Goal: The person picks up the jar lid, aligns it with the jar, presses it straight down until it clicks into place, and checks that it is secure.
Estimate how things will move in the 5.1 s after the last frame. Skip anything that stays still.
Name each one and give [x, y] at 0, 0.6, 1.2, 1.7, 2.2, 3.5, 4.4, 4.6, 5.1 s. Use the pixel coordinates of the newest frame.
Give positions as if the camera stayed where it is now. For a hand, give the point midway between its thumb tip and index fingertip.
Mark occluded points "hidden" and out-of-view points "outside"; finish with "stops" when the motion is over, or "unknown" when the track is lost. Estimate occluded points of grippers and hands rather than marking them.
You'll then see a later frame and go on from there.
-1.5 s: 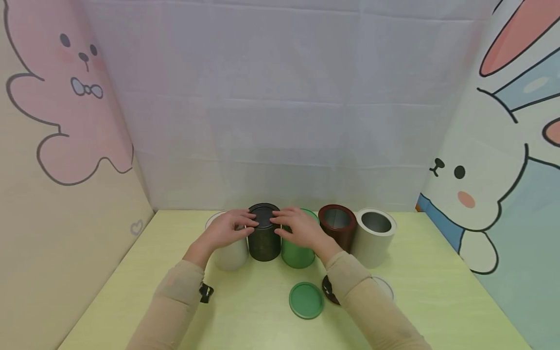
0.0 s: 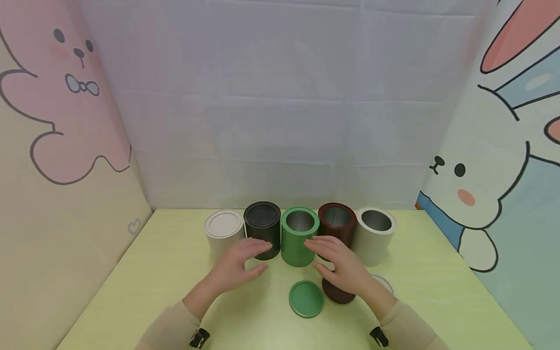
green jar lid: [306, 298] [306, 298] [306, 298] [306, 298] [306, 298] [306, 299] [305, 283] [304, 277] [303, 260]
left hand: [267, 257] [275, 271] [288, 289] [296, 297] [297, 302] [297, 303] [294, 288] [294, 281] [293, 264]
right hand: [307, 254] [313, 274] [315, 292] [315, 298] [313, 300] [312, 303] [313, 288] [312, 281] [311, 263]

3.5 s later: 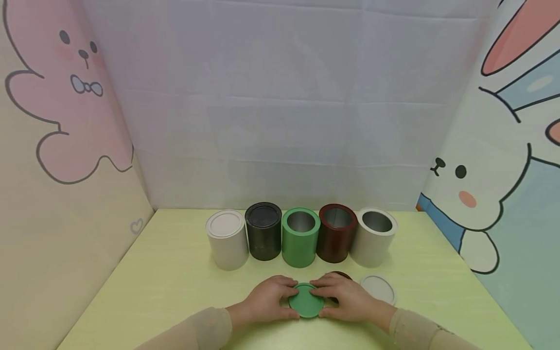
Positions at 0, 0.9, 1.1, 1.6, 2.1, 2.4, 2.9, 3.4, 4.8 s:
green jar lid: [306, 299] [306, 283] [305, 277] [304, 260] [302, 245] [301, 239] [301, 225] [300, 219] [300, 220]
left hand: [297, 303] [295, 288] [294, 281] [294, 264] [292, 248] [293, 242] [292, 228] [291, 221] [292, 221]
right hand: [312, 303] [313, 288] [313, 282] [312, 263] [311, 248] [310, 242] [309, 228] [307, 221] [308, 221]

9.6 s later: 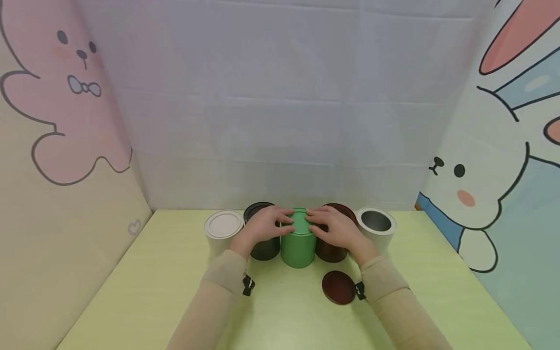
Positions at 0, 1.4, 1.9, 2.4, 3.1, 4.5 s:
left hand: [292, 226] [302, 240] [317, 258] [328, 277] [331, 282] [330, 290]
right hand: [306, 224] [333, 243] [340, 261] [345, 279] [345, 286] [343, 290]

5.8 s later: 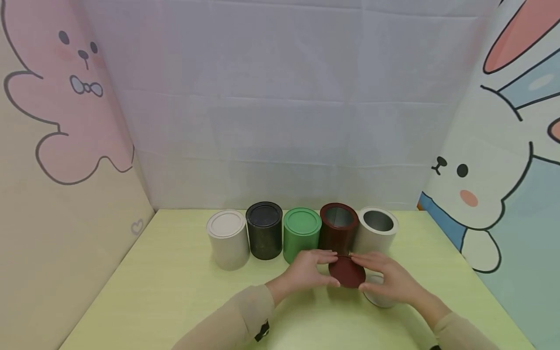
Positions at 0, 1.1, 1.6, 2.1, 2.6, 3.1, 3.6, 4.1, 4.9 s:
dark red jar lid: [347, 271] [343, 244] [343, 231] [341, 218] stops
left hand: [338, 270] [334, 242] [334, 229] [332, 217] [332, 212] [331, 212] [330, 213] [330, 213] [330, 218]
right hand: [353, 273] [351, 245] [351, 232] [350, 219] [348, 213] [347, 213] [346, 215] stops

